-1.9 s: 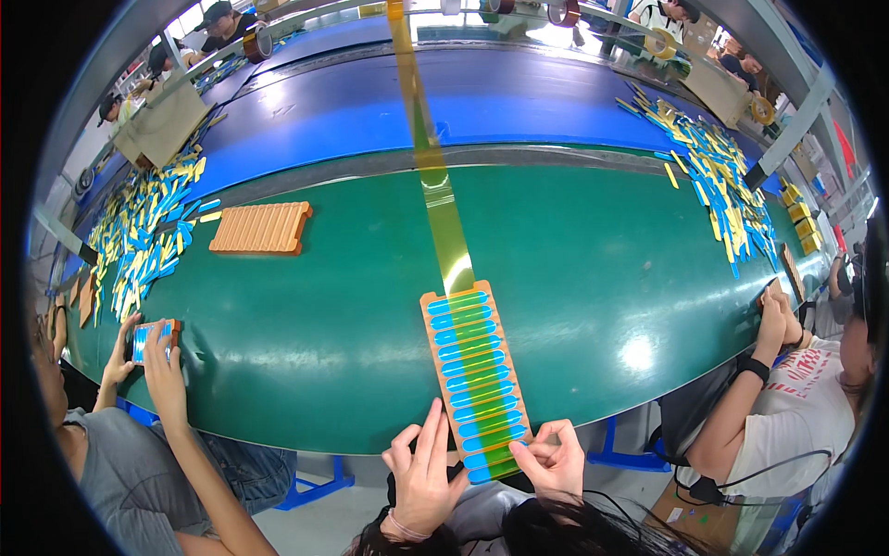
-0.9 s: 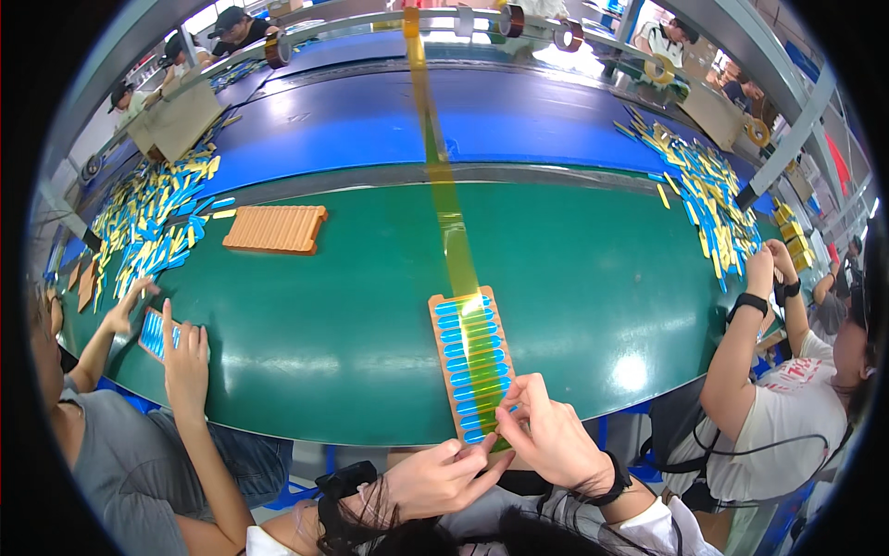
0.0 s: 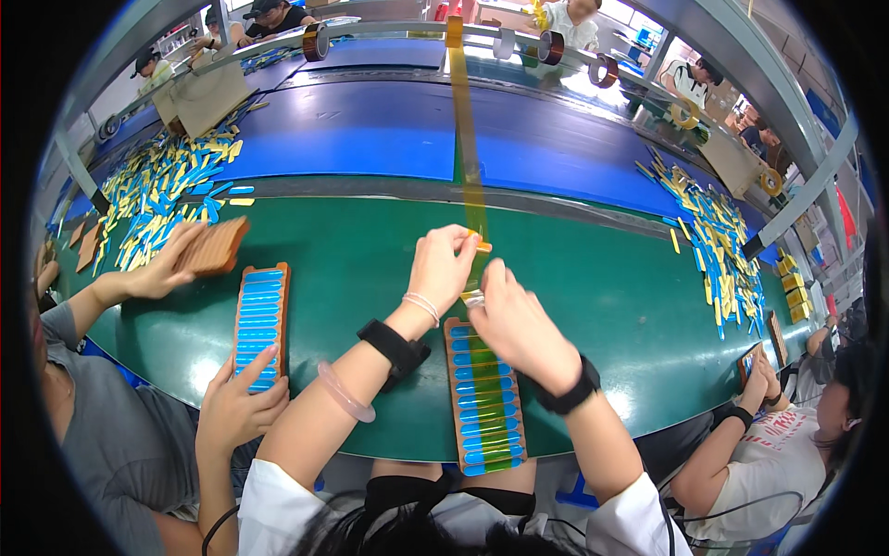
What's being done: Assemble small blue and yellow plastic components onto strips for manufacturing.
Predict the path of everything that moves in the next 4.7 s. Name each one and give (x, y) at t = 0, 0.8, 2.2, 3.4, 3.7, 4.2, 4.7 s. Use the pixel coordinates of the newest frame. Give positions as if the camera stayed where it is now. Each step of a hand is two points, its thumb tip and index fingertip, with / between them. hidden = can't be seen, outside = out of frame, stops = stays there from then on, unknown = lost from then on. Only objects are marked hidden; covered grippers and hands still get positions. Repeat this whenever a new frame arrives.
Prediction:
orange grooved tray: (483, 393) (572, 366) (666, 252) stops
taped strip of blue plastic pieces: (486, 399) (492, 369) (465, 410) (445, 396) (439, 392) (448, 410) (450, 407)
length of amber tape: (475, 222) (436, 134) (469, 223) (433, 130) (437, 168) (432, 199) (434, 206)
black utility knife: hidden hidden hidden hidden hidden (522, 330) (479, 343)
left hand: (476, 235)/(472, 241) (399, 108)/(441, 124) (465, 327)/(469, 297) (439, 373)/(453, 314) (451, 339)/(463, 297) (455, 357)/(457, 300) (459, 357)/(456, 289)
right hand: (478, 302)/(492, 283) (540, 358)/(536, 300) (485, 327)/(468, 336) outside unknown

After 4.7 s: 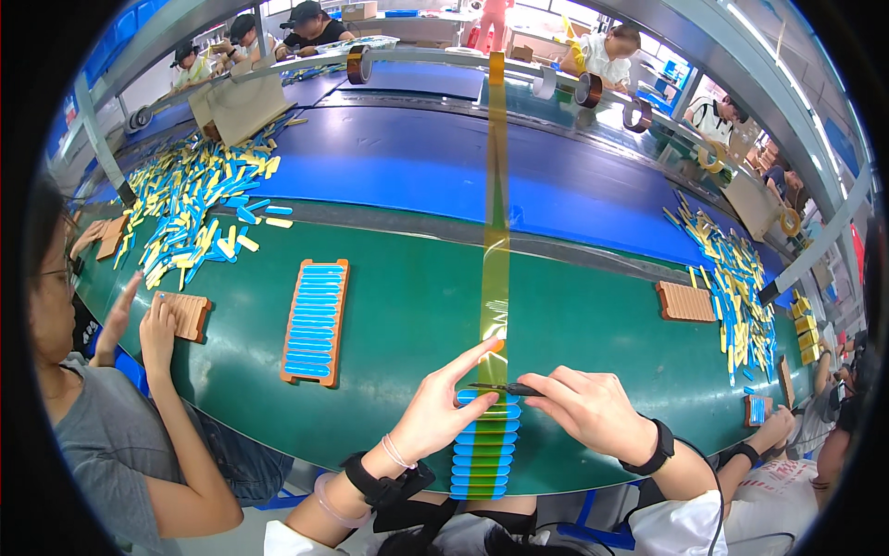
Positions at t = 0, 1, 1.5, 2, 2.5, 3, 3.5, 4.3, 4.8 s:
taped strip of blue plastic pieces: (485, 445) (487, 445) (471, 423) (478, 443) (463, 462) (437, 524) (456, 499) hidden hidden
length of amber tape: (496, 271) (502, 256) (489, 235) (490, 253) (505, 254) (499, 282) stops
black utility knife: (517, 389) (608, 301) (761, 28) hidden hidden hidden hidden hidden hidden
left hand: (496, 400)/(499, 338) (499, 409)/(493, 332) (478, 407)/(479, 339) (489, 401)/(484, 330) (468, 426)/(444, 342) (439, 515)/(407, 441) (484, 545)/(505, 535) (405, 468)/(410, 419) (373, 447)/(388, 428)
right hand: (533, 406)/(530, 381) (620, 316)/(621, 300) (773, 39)/(773, 28) (541, 250)/(547, 251) (503, 331)/(502, 321) (495, 352)/(526, 301) (496, 483)/(460, 495) (723, 462)/(708, 456) (684, 457)/(686, 449)

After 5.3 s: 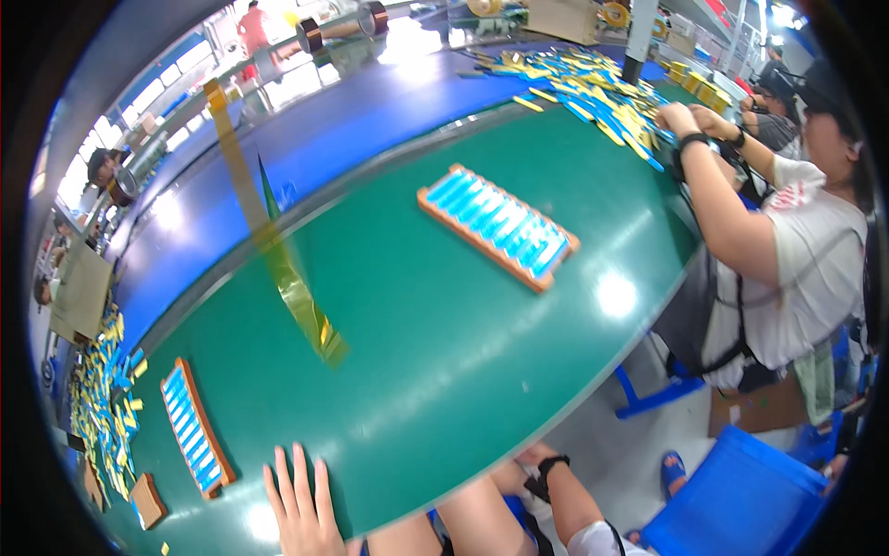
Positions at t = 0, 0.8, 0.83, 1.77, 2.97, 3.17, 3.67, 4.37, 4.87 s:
blue bin of finished strips: hidden hidden hidden (543, 441) (689, 538) hidden hidden hidden hidden
empty blue bin: (736, 500) (736, 500) (736, 500) (736, 500) (736, 500) (736, 500) (728, 513) (665, 550) (556, 407)
left hand: (364, 524)/(321, 466) (350, 530)/(324, 486) (350, 530)/(325, 486) (364, 526)/(327, 469) outside outside outside/(587, 526) outside/(384, 547) (316, 542)/(298, 503)

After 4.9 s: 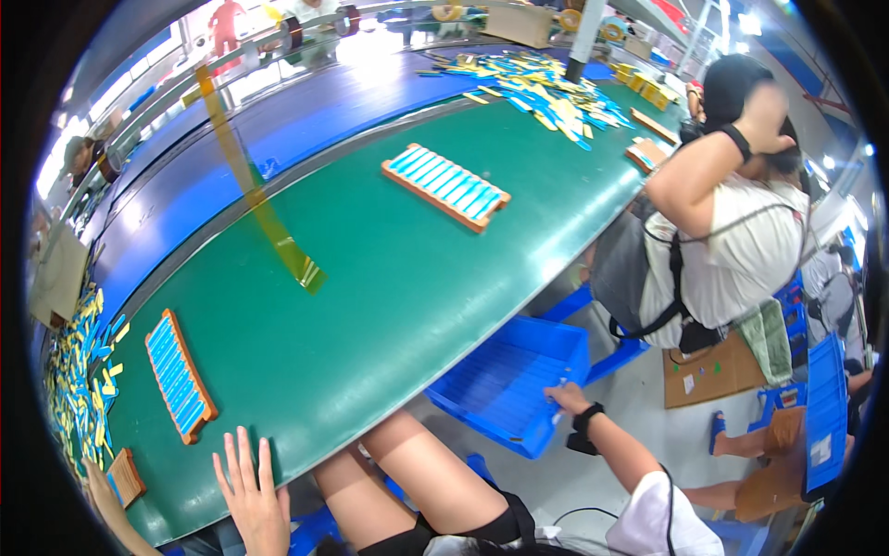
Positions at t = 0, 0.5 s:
left hand: (282, 492)/(266, 439) (289, 500)/(280, 465)
right hand: (544, 391)/(548, 398) (441, 345)/(444, 348)

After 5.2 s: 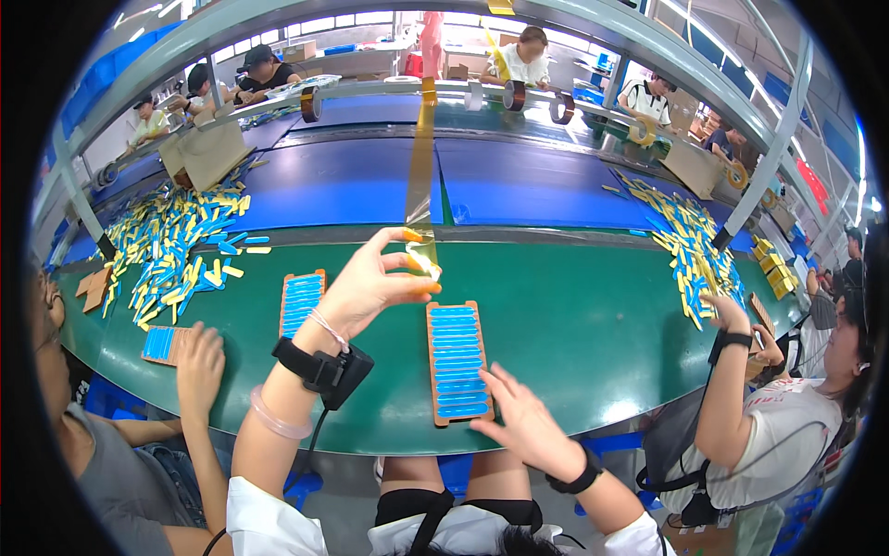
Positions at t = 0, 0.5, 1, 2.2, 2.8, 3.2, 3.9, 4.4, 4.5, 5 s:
length of amber tape: (420, 222) (440, 239) (460, 271) (466, 302) stops
orange tray loaded with blue pieces: (458, 361) (459, 360) (459, 360) (465, 386) stops
left hand: (432, 276)/(422, 237) (450, 321)/(413, 253) (489, 461)/(462, 409) (465, 466)/(442, 434) (476, 474)/(479, 444) (463, 472)/(460, 449) (459, 471)/(471, 457) stops
right hand: (479, 418)/(489, 361) (443, 300)/(447, 306) (488, 438)/(493, 438) (490, 437)/(493, 413) (495, 435)/(497, 412) (491, 438)/(495, 416) (492, 437)/(497, 414) (491, 437)/(495, 412) (490, 436)/(493, 411) (493, 446)/(491, 419)

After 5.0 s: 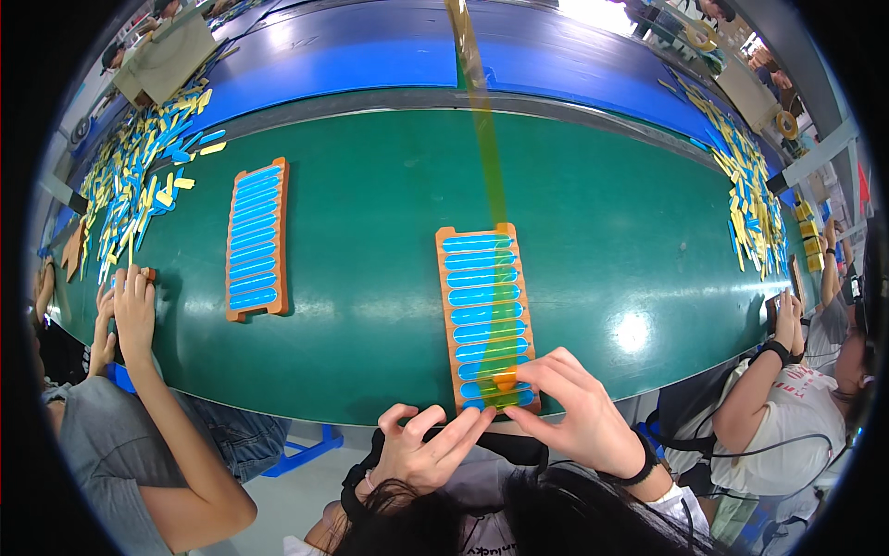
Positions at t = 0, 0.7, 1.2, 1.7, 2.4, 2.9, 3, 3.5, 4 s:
length of amber tape: (495, 197) (499, 199) (493, 174) (483, 152) (474, 145) (465, 164) stops
left hand: (466, 435)/(481, 414) (461, 433)/(481, 410) (468, 426)/(482, 402) (466, 124)/(455, 147) (467, 99)/(490, 113) (458, 110)/(476, 121) stops
right hand: (512, 413)/(514, 378) (517, 403)/(521, 361) (510, 398)/(514, 357) (499, 397)/(507, 358) (504, 393)/(541, 295) (502, 404)/(542, 301) (501, 405)/(543, 303) (515, 399)/(525, 357) (522, 427)/(510, 396)

